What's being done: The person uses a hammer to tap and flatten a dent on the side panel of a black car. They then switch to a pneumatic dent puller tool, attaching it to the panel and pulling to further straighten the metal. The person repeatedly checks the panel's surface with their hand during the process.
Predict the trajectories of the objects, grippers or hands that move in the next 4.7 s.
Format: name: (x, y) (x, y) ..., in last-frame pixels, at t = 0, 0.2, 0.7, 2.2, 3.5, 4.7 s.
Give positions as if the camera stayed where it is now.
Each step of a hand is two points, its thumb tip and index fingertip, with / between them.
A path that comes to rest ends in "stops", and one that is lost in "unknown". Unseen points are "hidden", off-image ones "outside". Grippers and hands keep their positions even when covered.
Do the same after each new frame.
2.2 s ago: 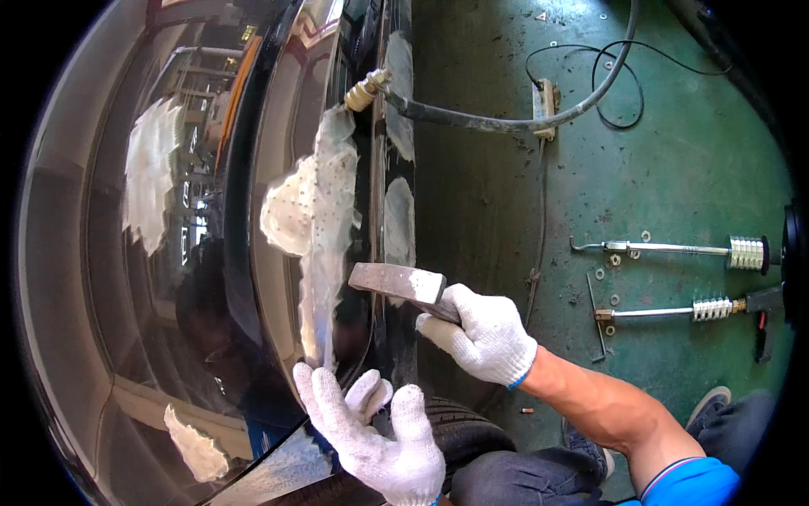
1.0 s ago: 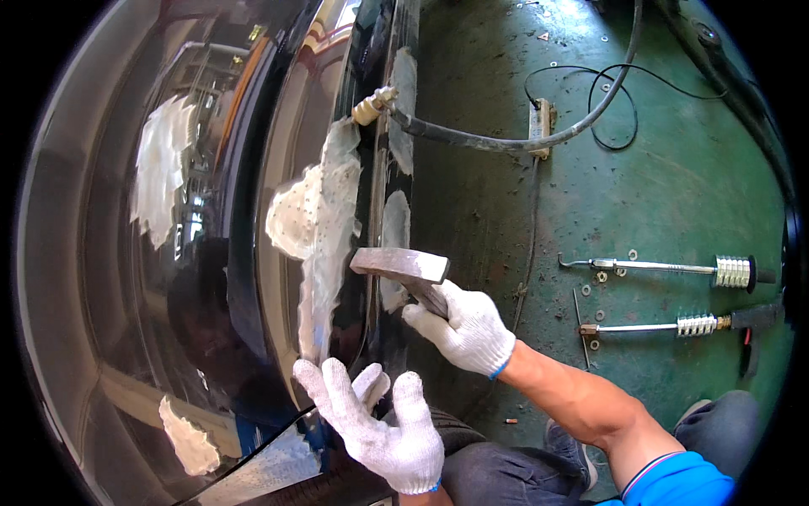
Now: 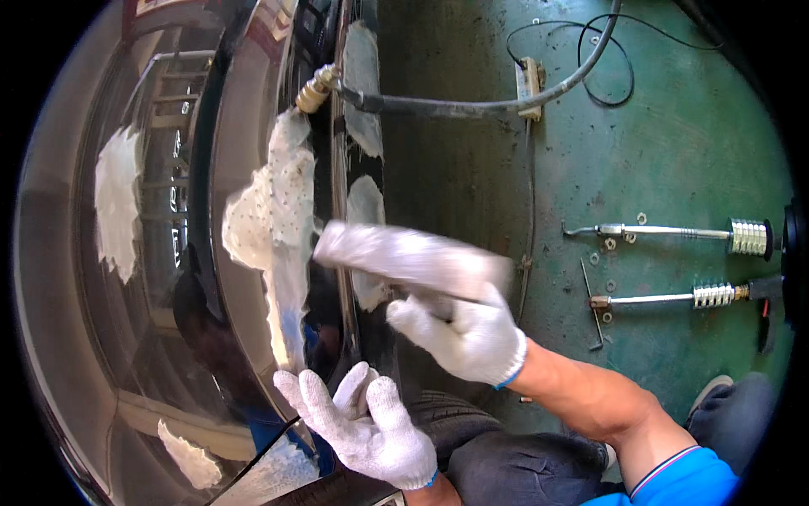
steel body hammer: (417, 267) (379, 280) (382, 311) (403, 228) (376, 296) (382, 247)
left hand: (366, 388)/(301, 373) (369, 387)/(304, 371) (369, 384)/(307, 368) (389, 373)/(319, 361) (390, 373)/(322, 362) (412, 372)/(329, 362)
right hand: (391, 319)/(410, 307) (391, 314)/(403, 299) (395, 339)/(415, 325) (388, 281)/(402, 262) (392, 321)/(407, 304) (382, 297)/(384, 261)

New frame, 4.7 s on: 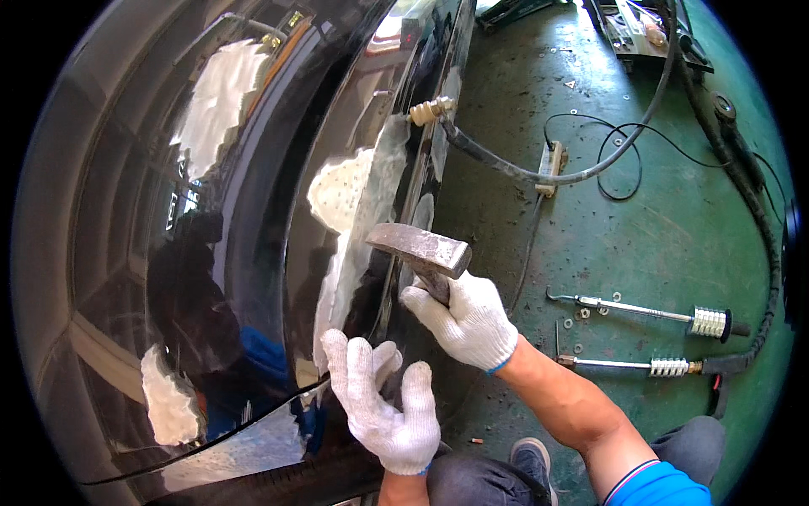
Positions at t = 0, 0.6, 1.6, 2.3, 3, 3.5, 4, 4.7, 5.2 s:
steel body hammer: (423, 256) (421, 259) (412, 333) (482, 280) (535, 246) (478, 202) (406, 241) (376, 293) (374, 361)
left hand: (418, 370)/(356, 341) (558, 462)/(548, 430) (579, 461)/(574, 436) (408, 410)/(327, 373) (418, 263)/(341, 204) (564, 482)/(552, 430) (555, 499)/(559, 460) (549, 505)/(555, 464) unknown
right hand: (410, 297)/(420, 268) (410, 303)/(418, 299) (399, 356)/(402, 335) (445, 317)/(442, 308) (523, 274)/(496, 281) (442, 272)/(443, 239) (413, 286)/(412, 253) (384, 330)/(399, 305) (384, 363)/(401, 342)

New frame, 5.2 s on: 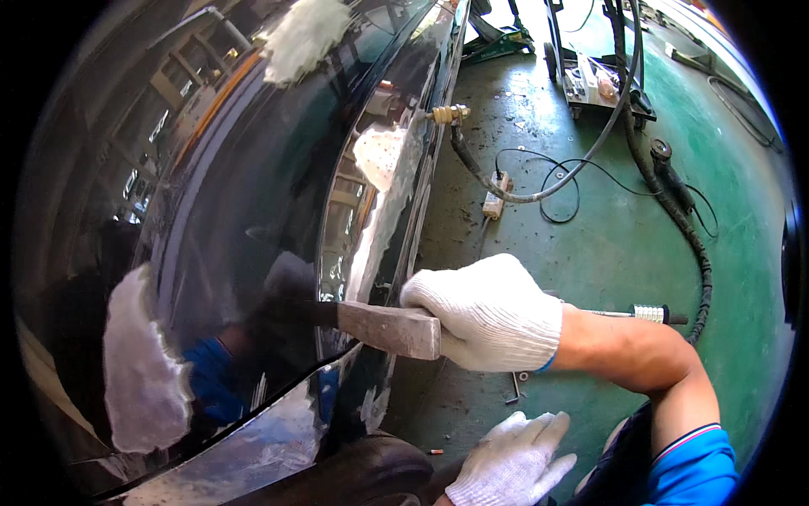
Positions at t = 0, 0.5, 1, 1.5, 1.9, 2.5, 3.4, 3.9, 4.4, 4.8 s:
steel body hammer: (394, 330) (387, 273) (372, 312) (371, 306) (375, 249) (364, 217) (535, 204) (550, 199) (569, 189) (567, 112)
right hand: (408, 330)/(424, 307) (402, 305)/(420, 276) (402, 326)/(410, 295) (403, 316)/(415, 288) (397, 278)/(407, 248) (398, 249)/(410, 225) (515, 219)/(513, 219) (532, 208)/(530, 211) (553, 196)/(547, 199) (570, 150)/(545, 144)

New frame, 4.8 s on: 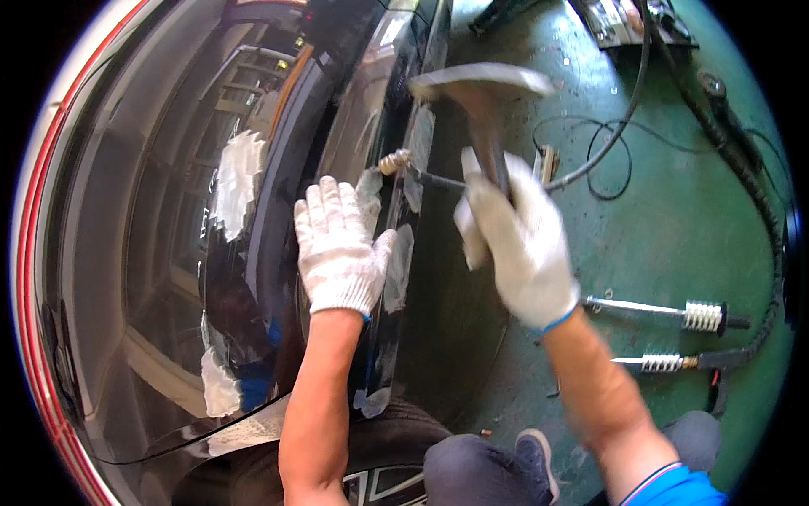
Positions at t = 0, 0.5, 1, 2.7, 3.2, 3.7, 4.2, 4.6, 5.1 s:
steel body hammer: (485, 130) (370, 204) (373, 205) (414, 201) (477, 209) (425, 198) (430, 203) (445, 203) (409, 217)
left hand: (388, 237)/(344, 188) (393, 322)/(341, 277) (391, 326)/(343, 279) (374, 274)/(367, 219) (384, 232)/(375, 181) (369, 264)/(360, 214) (376, 249)/(370, 198) (367, 259)/(362, 212) unknown
right hand: (480, 189)/(472, 176) (396, 246)/(421, 234) (398, 249)/(422, 237) (415, 241)/(423, 242) (457, 242)/(459, 253) (419, 238)/(427, 240) (421, 240)/(430, 244) (427, 247)/(426, 244) (403, 246)/(412, 234)

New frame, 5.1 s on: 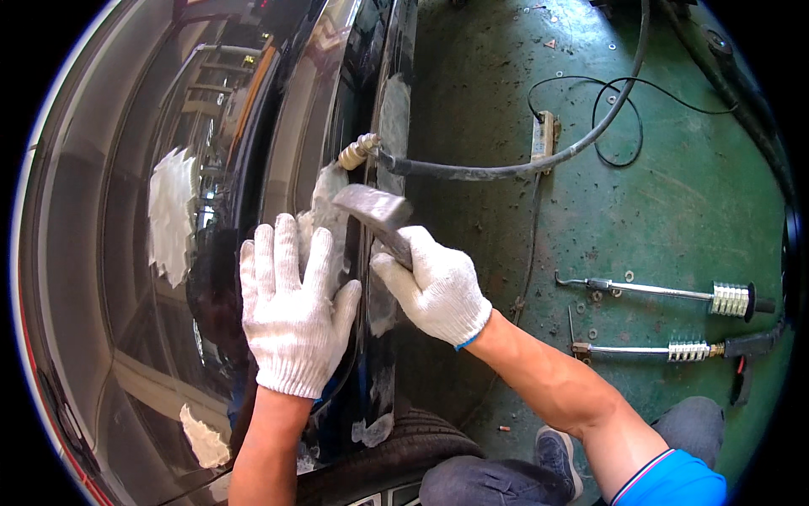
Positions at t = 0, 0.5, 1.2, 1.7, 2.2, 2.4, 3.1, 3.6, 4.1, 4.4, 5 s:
steel body hammer: (383, 224) (386, 227) (384, 200) (388, 196) (372, 183) (381, 186) (477, 165) (523, 187) (430, 208) (408, 194) (420, 197)
right hand: (380, 261)/(390, 244) (379, 263)/(391, 244) (378, 246)/(393, 232) (378, 242)/(394, 230) (372, 232)/(389, 219) (378, 234)/(392, 225) (435, 215)/(441, 215) (493, 206)/(493, 197) (424, 249)/(429, 231) (399, 236)/(409, 224) (390, 237)/(407, 231)

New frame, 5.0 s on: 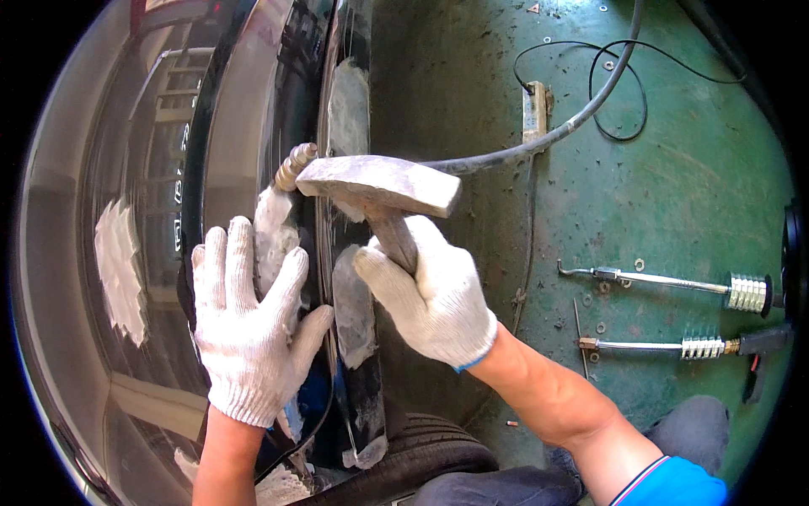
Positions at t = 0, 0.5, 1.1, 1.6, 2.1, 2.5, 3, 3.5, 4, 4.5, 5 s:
steel body hammer: (384, 209) (372, 213) (369, 226) (392, 226) (386, 226) (348, 240) (472, 208) (505, 163) (526, 143) (503, 201) (500, 205)
left hand: (306, 315)/(290, 254) (307, 311)/(288, 254) (312, 311)/(294, 256) (313, 311)/(298, 265) (313, 309)/(301, 267) (320, 307)/(308, 267) (324, 238)/(300, 177) (318, 258)/(293, 195) (510, 336)/(469, 292) (501, 293)/(479, 256) (455, 284)/(407, 250)
right hand: (351, 265)/(374, 250) (354, 266)/(373, 249) (349, 269)/(366, 249) (355, 272)/(374, 259) (360, 268)/(374, 248) (358, 275)/(371, 254) (433, 254)/(444, 262) (470, 214)/(488, 217) (519, 179)/(519, 197) (485, 238)/(490, 221) (486, 231)/(496, 216)

